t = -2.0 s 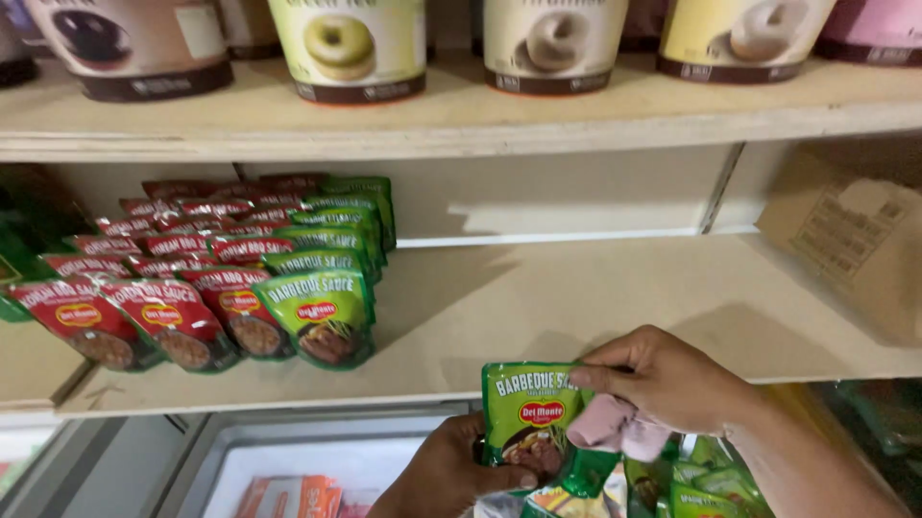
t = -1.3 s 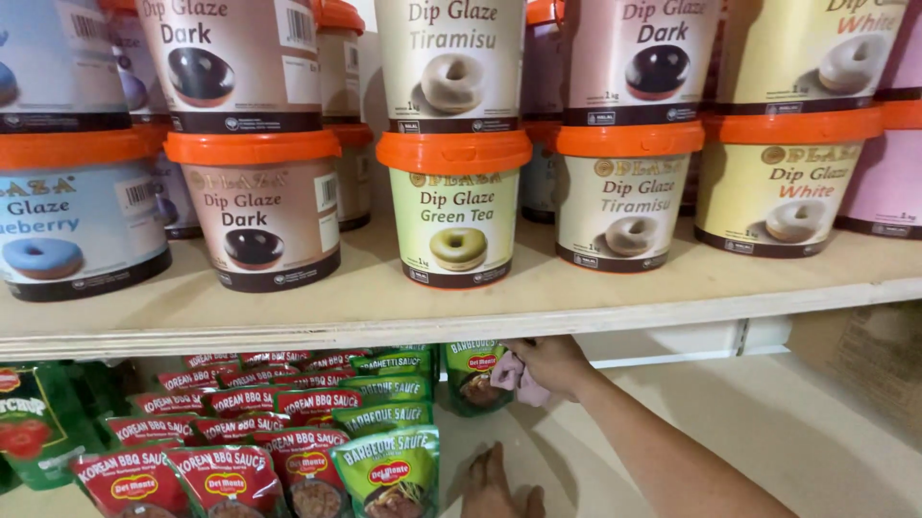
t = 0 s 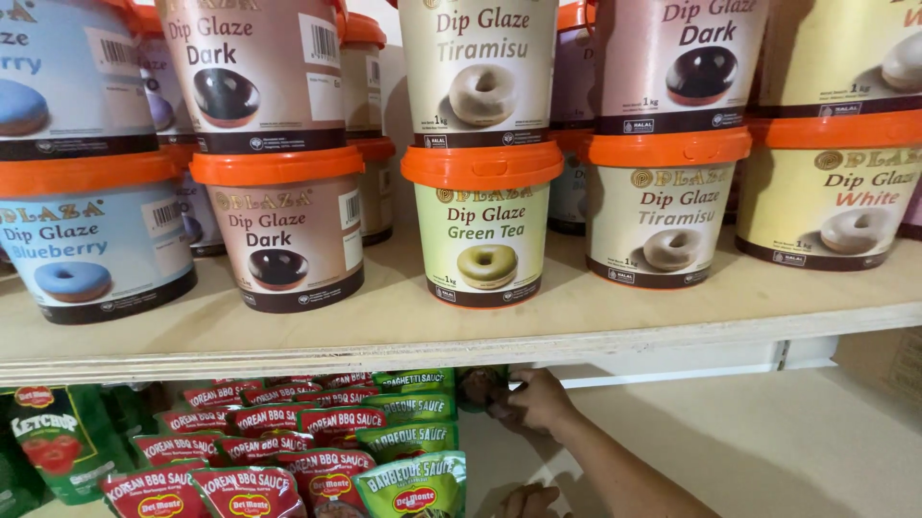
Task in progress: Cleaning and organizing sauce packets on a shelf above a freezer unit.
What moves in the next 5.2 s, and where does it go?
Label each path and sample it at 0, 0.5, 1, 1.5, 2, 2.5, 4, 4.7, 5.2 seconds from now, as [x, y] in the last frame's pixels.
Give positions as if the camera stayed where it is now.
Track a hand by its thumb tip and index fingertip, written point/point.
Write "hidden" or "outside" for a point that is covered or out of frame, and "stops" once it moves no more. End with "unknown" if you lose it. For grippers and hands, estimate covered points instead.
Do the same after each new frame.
pink cloth: [516, 391] outside outside outside outside outside outside outside outside
right hand: [503, 405]/[508, 380] outside outside outside outside outside outside outside outside

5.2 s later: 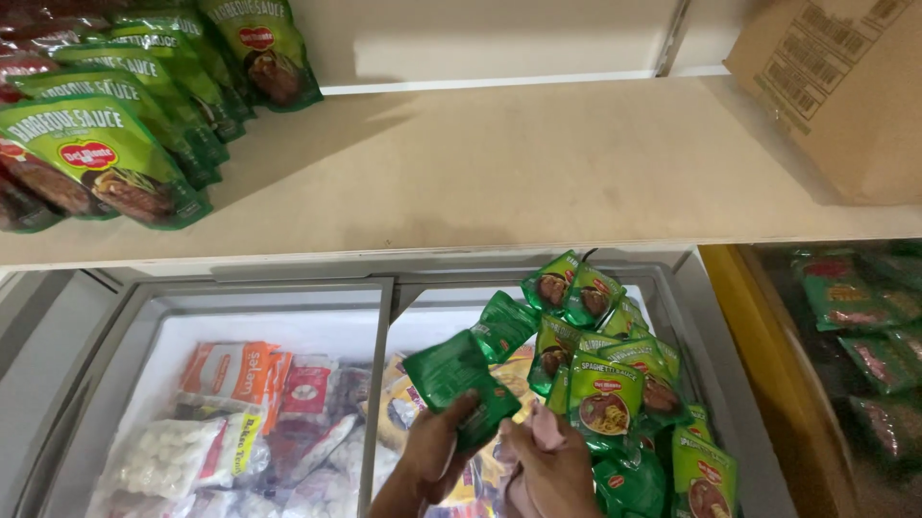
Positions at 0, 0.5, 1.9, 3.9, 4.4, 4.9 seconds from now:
pink cloth: [530, 453] [563, 360] [540, 442] hidden hidden [588, 174]
green barbeque sauce pouch: [461, 386] [513, 425] [463, 376] [285, 86] [272, 75] [253, 79]
left hand: [471, 393]/[493, 393] [520, 481]/[528, 450] [493, 425]/[455, 362] unknown
right hand: [512, 428]/[514, 422] [561, 350]/[555, 322] [504, 344]/[509, 365] [324, 135]/[354, 113] [331, 161]/[345, 135] [590, 191]/[573, 182]

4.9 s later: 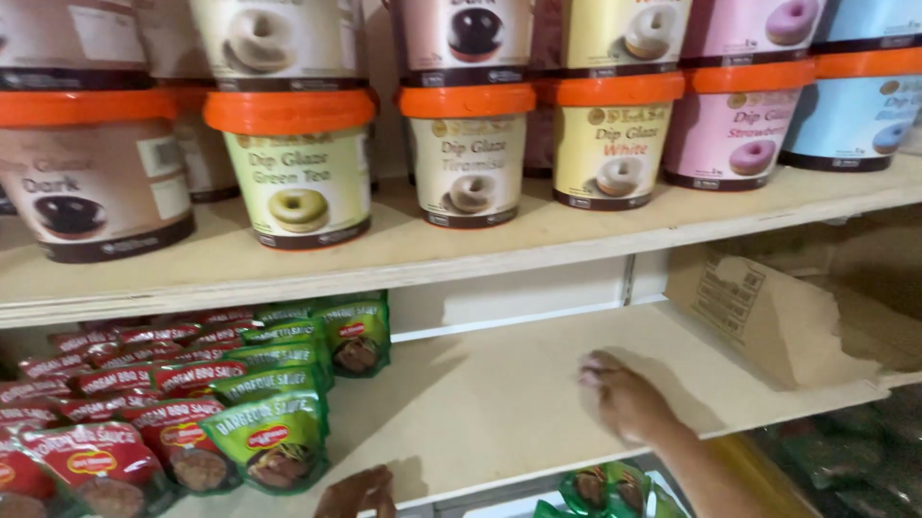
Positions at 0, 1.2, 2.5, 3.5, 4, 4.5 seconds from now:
pink cloth: [591, 374] hidden outside outside outside outside
right hand: [598, 388]/[579, 381] outside outside outside outside outside

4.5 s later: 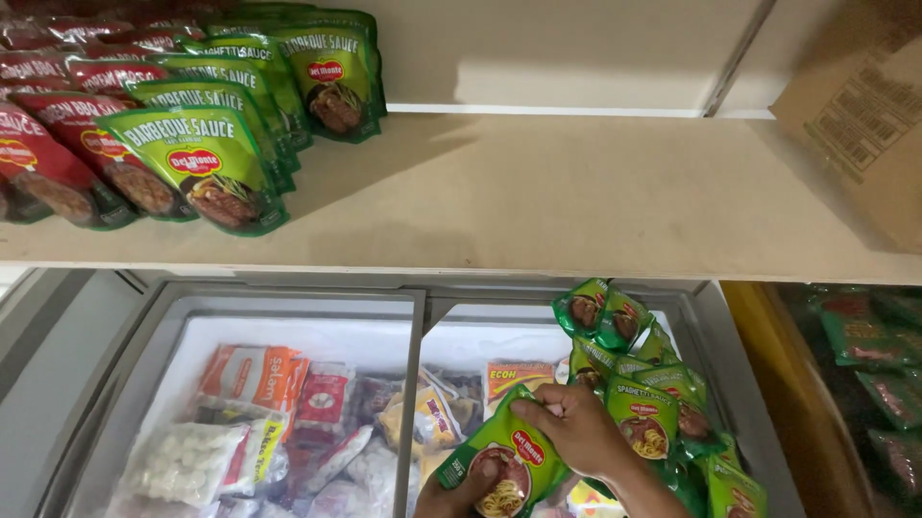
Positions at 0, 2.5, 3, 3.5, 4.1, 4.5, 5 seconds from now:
pink cloth: [553, 409] [391, 147] [501, 305] [606, 456] [552, 485] [586, 492] [628, 412]
green spaghetti sauce pouch: [504, 460] [328, 108] [299, 103] stops
green spaghetti sauce pouch: [643, 422] [643, 422] [643, 422] [611, 423] [557, 432] [547, 446] [578, 456]
right hand: [518, 409]/[524, 425] [362, 150]/[380, 138] [419, 368]/[428, 372] [614, 485]/[617, 447] [574, 489]/[578, 475] [567, 490]/[568, 441] [610, 409]/[586, 384]

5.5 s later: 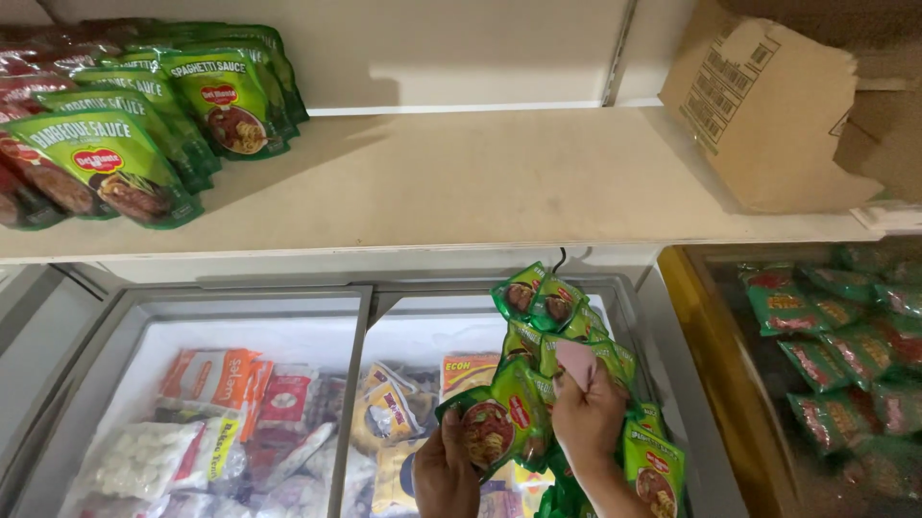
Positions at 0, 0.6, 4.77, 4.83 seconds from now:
pink cloth: [575, 363] [437, 402] [350, 195] [377, 191]
green spaghetti sauce pouch: [497, 420] [494, 410] [219, 132] [219, 132]
left hand: [449, 412]/[479, 411] [511, 461]/[522, 440] [368, 248]/[359, 228] [364, 253]/[355, 232]
right hand: [555, 371]/[552, 361] [536, 355]/[481, 385] [346, 227]/[348, 212] [372, 228]/[370, 214]

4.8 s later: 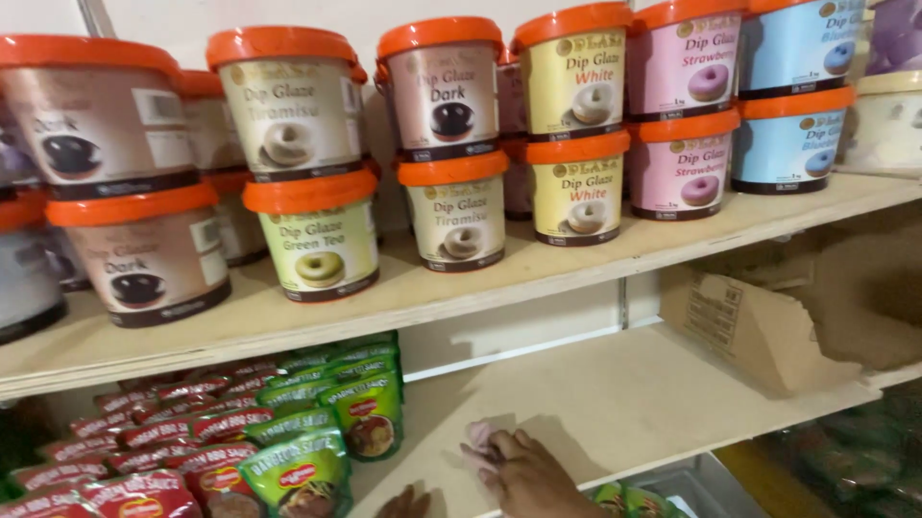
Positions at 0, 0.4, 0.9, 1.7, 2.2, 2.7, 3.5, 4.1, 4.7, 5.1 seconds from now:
pink cloth: [483, 436] [750, 419] outside outside outside outside outside outside outside outside
left hand: [432, 501]/[420, 479] outside/[426, 515] outside outside outside outside outside outside outside outside
right hand: [489, 474]/[477, 459] [737, 455]/[733, 434] outside outside outside outside outside unknown

